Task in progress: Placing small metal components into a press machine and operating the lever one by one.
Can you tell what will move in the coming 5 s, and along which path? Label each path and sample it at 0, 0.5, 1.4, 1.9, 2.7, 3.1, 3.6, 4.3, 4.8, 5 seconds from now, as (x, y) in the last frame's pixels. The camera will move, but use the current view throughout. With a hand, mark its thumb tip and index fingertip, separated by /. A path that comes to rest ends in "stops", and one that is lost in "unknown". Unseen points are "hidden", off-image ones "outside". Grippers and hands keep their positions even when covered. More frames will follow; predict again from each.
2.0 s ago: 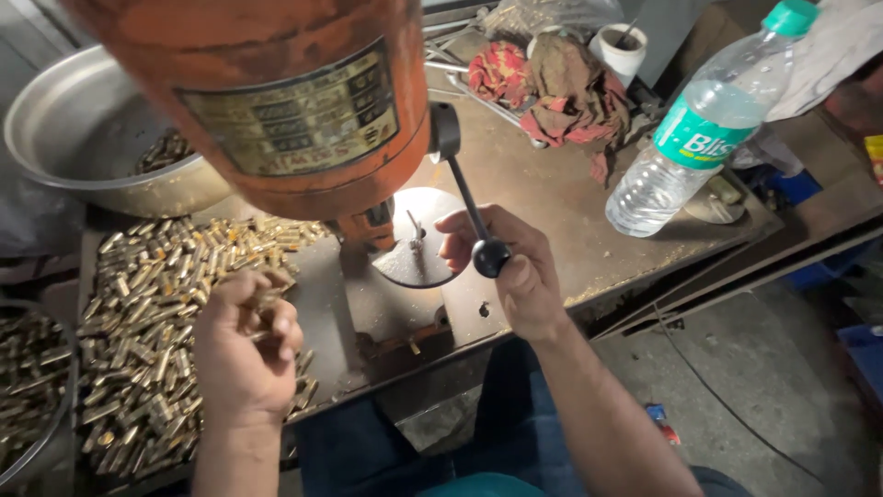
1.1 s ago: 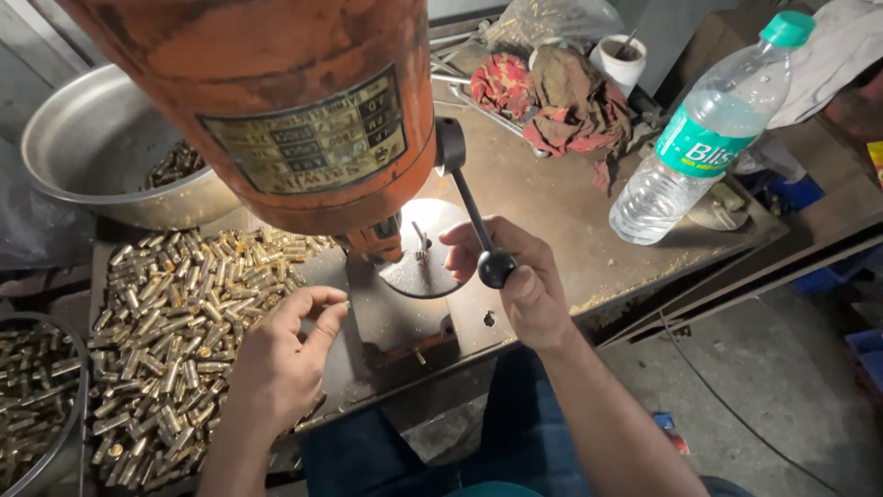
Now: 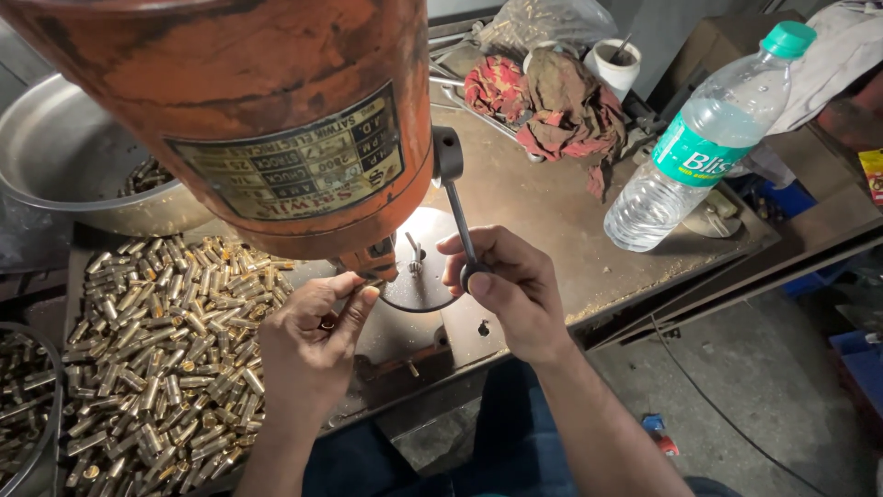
small brass pin: hidden hidden hidden hidden (342, 294) (357, 288) (370, 279) (373, 280) (371, 277) (366, 283)
left hand: (372, 291)/(359, 277) (372, 293)/(360, 278) (274, 306)/(271, 299) (286, 340)/(284, 342) (340, 305)/(328, 286) (355, 300)/(344, 281) (369, 288)/(359, 273) (370, 287)/(358, 274) (369, 290)/(359, 275) (366, 295)/(357, 274)
right hand: (474, 280)/(449, 253) (475, 280)/(448, 253) (533, 301)/(444, 249) (533, 303)/(444, 252) (531, 303)/(443, 252) (529, 302)/(443, 250) (522, 298)/(441, 249) (471, 274)/(446, 249) (518, 291)/(443, 245) (526, 295)/(443, 248)

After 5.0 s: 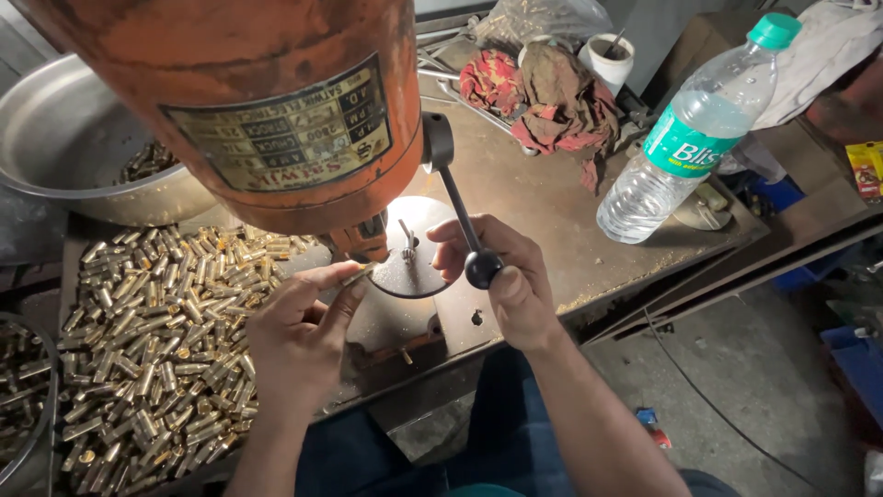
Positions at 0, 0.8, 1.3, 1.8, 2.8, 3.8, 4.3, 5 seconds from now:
left hand: (360, 286)/(351, 264) (271, 317)/(267, 313) (300, 286)/(296, 268) (357, 284)/(346, 264) (363, 282)/(350, 267) (211, 267)/(221, 274) (274, 309)/(269, 306) (311, 293)/(300, 286)
right hand: (520, 284)/(438, 238) (514, 286)/(434, 235) (518, 285)/(437, 236) (525, 286)/(437, 237) (469, 266)/(443, 237) (521, 290)/(440, 235) stops

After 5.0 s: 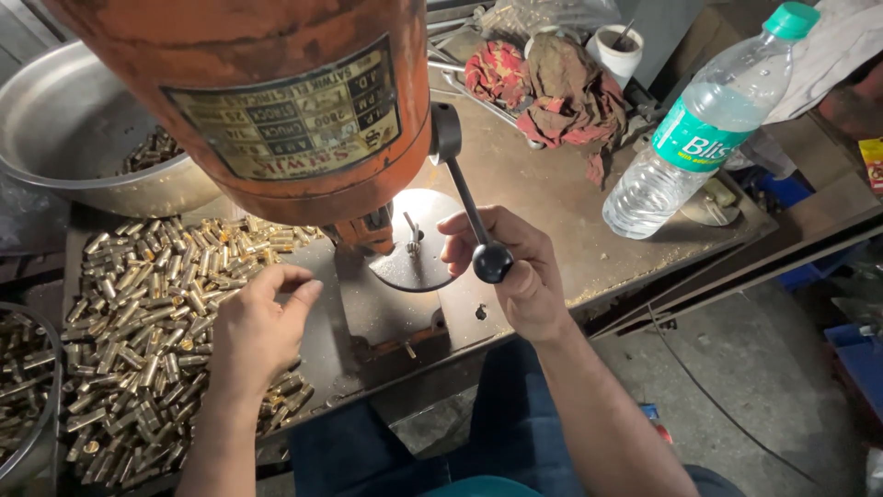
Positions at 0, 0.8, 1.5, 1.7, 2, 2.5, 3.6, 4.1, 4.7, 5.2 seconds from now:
left hand: (316, 285)/(305, 279) (372, 270)/(361, 258) (370, 270)/(359, 257) (370, 270)/(357, 256) (368, 270)/(358, 255) (217, 241)/(234, 256) (320, 284)/(316, 260) (359, 271)/(352, 257) (364, 269)/(354, 255) (366, 271)/(355, 259)
right hand: (532, 285)/(449, 229) (544, 278)/(449, 225) (477, 255)/(452, 229) (474, 254)/(450, 229) (524, 276)/(447, 227) (529, 278)/(445, 228) (528, 279)/(444, 232) (540, 284)/(445, 226) (477, 260)/(446, 229) (464, 253)/(445, 228)

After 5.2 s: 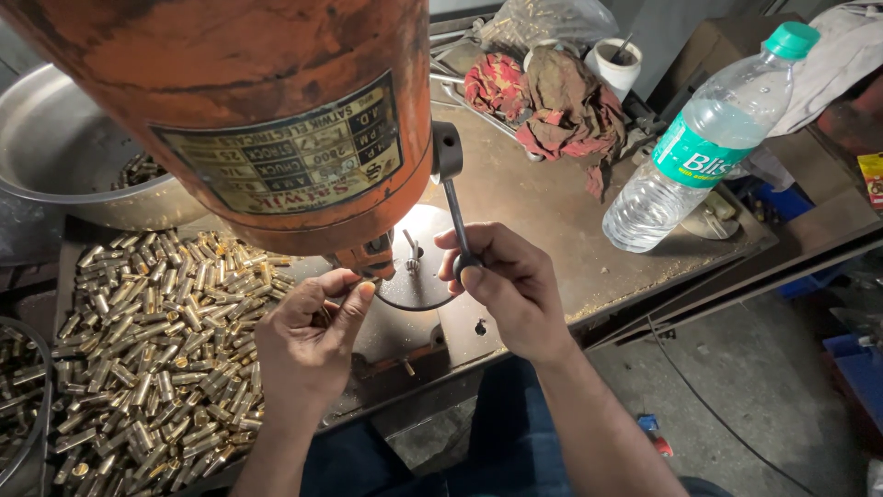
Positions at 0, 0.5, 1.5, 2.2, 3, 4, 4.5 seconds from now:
small brass pin: hidden hidden hidden (348, 277) (368, 278) (326, 281) hidden
left hand: (367, 288)/(356, 276) (361, 291)/(354, 274) (255, 294)/(266, 289) (345, 292)/(342, 271) (365, 286)/(352, 276) (301, 278)/(314, 278) (128, 144)/(163, 182)
right hand: (466, 272)/(446, 246) (532, 306)/(447, 242) (529, 302)/(445, 242) (538, 302)/(446, 236) (469, 278)/(445, 240) (526, 301)/(441, 239) (527, 295)/(440, 240)

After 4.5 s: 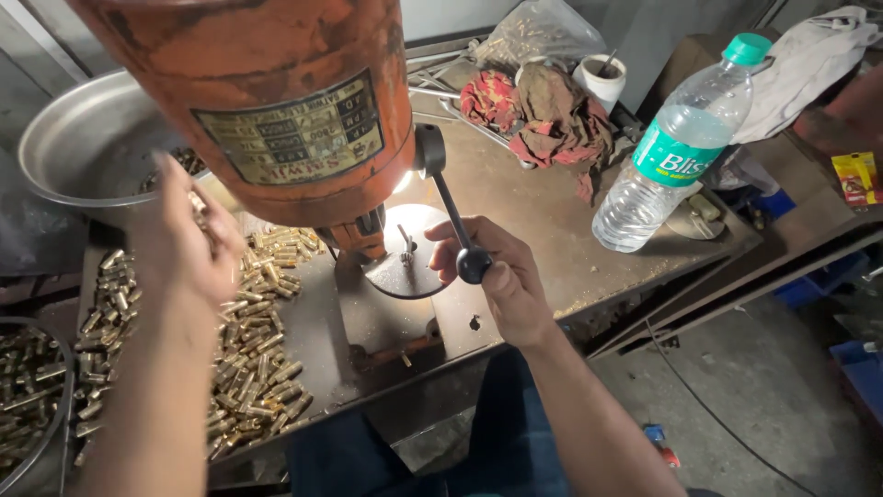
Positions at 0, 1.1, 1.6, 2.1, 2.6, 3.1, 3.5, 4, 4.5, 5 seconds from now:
small brass pin: hidden hidden hidden hidden hidden (346, 283) (370, 276) (371, 280) (374, 282) (362, 279)
left hand: (157, 159)/(187, 192) (317, 251)/(333, 241) (296, 309)/(300, 302) (298, 227)/(294, 228) (307, 239)/(302, 234) (334, 296)/(335, 280) (365, 286)/(357, 272) (366, 290)/(356, 276) (368, 289)/(357, 277) (347, 292)/(341, 278)
right hand: (508, 280)/(435, 238) (511, 280)/(438, 243) (511, 281)/(441, 241) (512, 287)/(439, 246) (512, 279)/(441, 241) (526, 274)/(427, 231) (488, 264)/(409, 254) (432, 278)/(413, 237) (431, 270)/(416, 233) (513, 239)/(412, 276)

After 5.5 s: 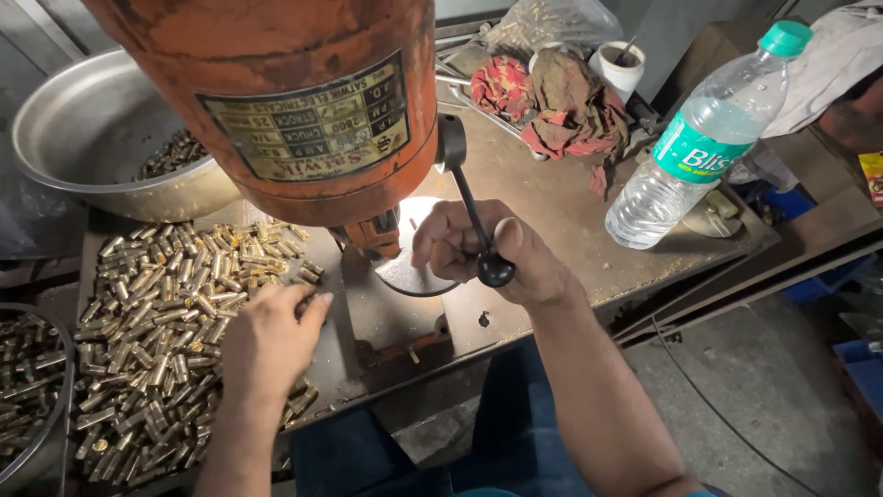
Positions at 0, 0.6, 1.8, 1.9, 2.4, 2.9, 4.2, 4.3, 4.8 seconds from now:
small brass pin: hidden (349, 269) (378, 268) (379, 269) (380, 270) (338, 260) hidden hidden hidden
left hand: (328, 295)/(311, 286) (346, 286)/(339, 278) (376, 276)/(364, 262) (377, 276)/(363, 263) (378, 277)/(364, 264) (334, 273)/(327, 263) (365, 274)/(355, 256) (371, 272)/(358, 259) (376, 273)/(361, 259)
right hand: (523, 230)/(427, 263) (550, 242)/(425, 266) (454, 268)/(423, 227) (452, 267)/(421, 220) (447, 262)/(418, 219) (547, 258)/(422, 255) (540, 257)/(425, 251) (540, 258)/(423, 249) (466, 271)/(421, 227)

